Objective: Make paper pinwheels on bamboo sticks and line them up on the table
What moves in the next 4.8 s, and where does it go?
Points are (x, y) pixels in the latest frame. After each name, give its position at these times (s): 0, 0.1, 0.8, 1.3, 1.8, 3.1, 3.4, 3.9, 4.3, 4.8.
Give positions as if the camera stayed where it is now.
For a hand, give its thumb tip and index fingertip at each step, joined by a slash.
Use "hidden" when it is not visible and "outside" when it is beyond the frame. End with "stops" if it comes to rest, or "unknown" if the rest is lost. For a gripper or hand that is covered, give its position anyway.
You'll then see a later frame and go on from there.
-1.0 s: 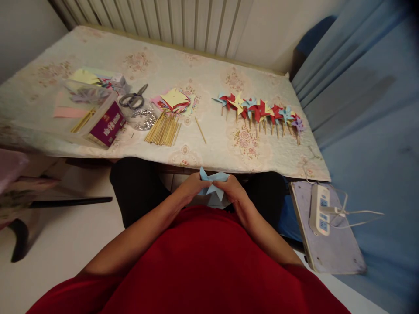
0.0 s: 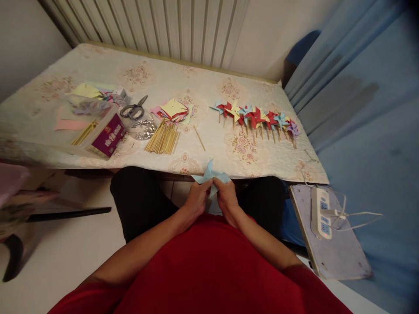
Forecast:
light blue paper pinwheel: (211, 178) (211, 178) (210, 179) (212, 187) (211, 187) (207, 181) stops
left hand: (215, 180)/(218, 182) (213, 180)/(214, 179) (211, 180)/(210, 179) (213, 189)/(211, 188) (214, 189)/(213, 189) (210, 186)/(212, 186) stops
right hand: (213, 179)/(214, 178) (213, 178)/(214, 178) (213, 180)/(213, 178) (215, 184)/(215, 184) (213, 186)/(213, 187) (217, 187)/(213, 187) (214, 187)/(215, 189) stops

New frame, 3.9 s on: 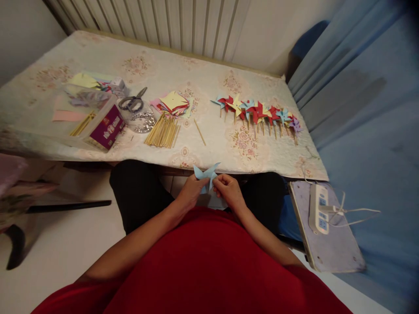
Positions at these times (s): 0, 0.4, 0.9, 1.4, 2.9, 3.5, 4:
light blue paper pinwheel: (208, 176) (207, 176) (207, 177) (207, 177) (206, 178) (210, 178) (207, 166)
left hand: (211, 181)/(210, 182) (211, 181)/(210, 183) (210, 181)/(209, 183) (210, 182)/(210, 182) (211, 182)/(210, 181) (212, 182)/(212, 181) (208, 169)/(211, 167)
right hand: (213, 180)/(215, 185) (214, 183)/(213, 184) (213, 180)/(216, 185) (213, 181)/(216, 184) (211, 183)/(215, 187) (215, 178)/(215, 181) (209, 168)/(210, 172)

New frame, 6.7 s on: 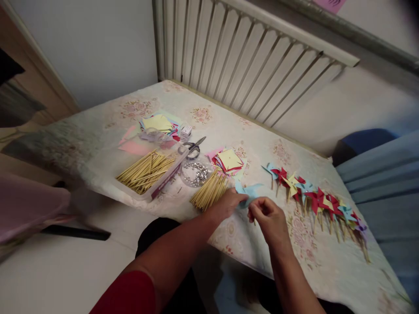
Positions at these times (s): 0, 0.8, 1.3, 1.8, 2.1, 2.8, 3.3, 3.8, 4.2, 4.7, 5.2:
left hand: (251, 197)/(247, 200) (251, 198)/(251, 196) (251, 197)/(249, 196) (250, 198)/(250, 195) (252, 198)/(252, 194) (256, 200)/(255, 198) (256, 199)/(256, 198) (256, 200)/(256, 199) (252, 200)/(251, 200) stops
right hand: (250, 204)/(251, 208) (252, 237)/(247, 239) (250, 236)/(247, 239) (251, 236)/(247, 239) (253, 237)/(250, 239) (258, 204)/(257, 206) (255, 202)/(253, 203) (255, 202)/(254, 204) (255, 202)/(254, 205) (256, 204)/(255, 208) (256, 204)/(254, 208)

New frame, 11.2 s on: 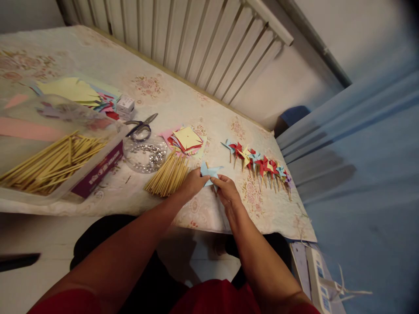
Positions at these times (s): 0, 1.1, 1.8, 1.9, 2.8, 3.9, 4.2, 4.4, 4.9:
light blue paper pinwheel: (210, 174) (212, 174) (213, 180) (213, 180) (235, 192) (238, 192) stops
single bamboo stick: hidden hidden (210, 179) (210, 179) (210, 179) (207, 184) (208, 187) (210, 190) (210, 191)
left hand: (210, 177)/(211, 175) (212, 180)/(214, 176) (213, 182)/(214, 180) (213, 183)/(215, 181) (209, 188)/(211, 189) (212, 193)/(211, 194) (213, 197)/(211, 198) (213, 198)/(211, 200) (215, 201)/(212, 201)
right hand: (212, 178)/(211, 177) (213, 178)/(214, 181) (213, 182)/(216, 186) (213, 183)/(217, 187) (237, 192)/(240, 195) stops

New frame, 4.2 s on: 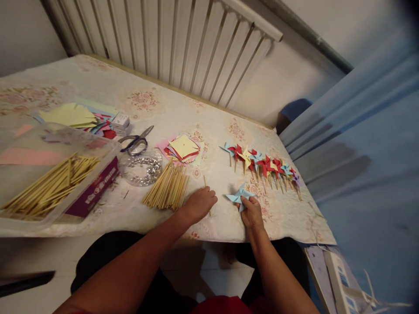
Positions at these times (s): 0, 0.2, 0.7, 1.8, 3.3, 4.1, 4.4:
left hand: (214, 204)/(212, 206) (214, 206)/(212, 208) (216, 208)/(214, 209) (212, 212)/(211, 215) (213, 210)/(211, 213) (216, 206)/(214, 208) (217, 207)/(214, 208)

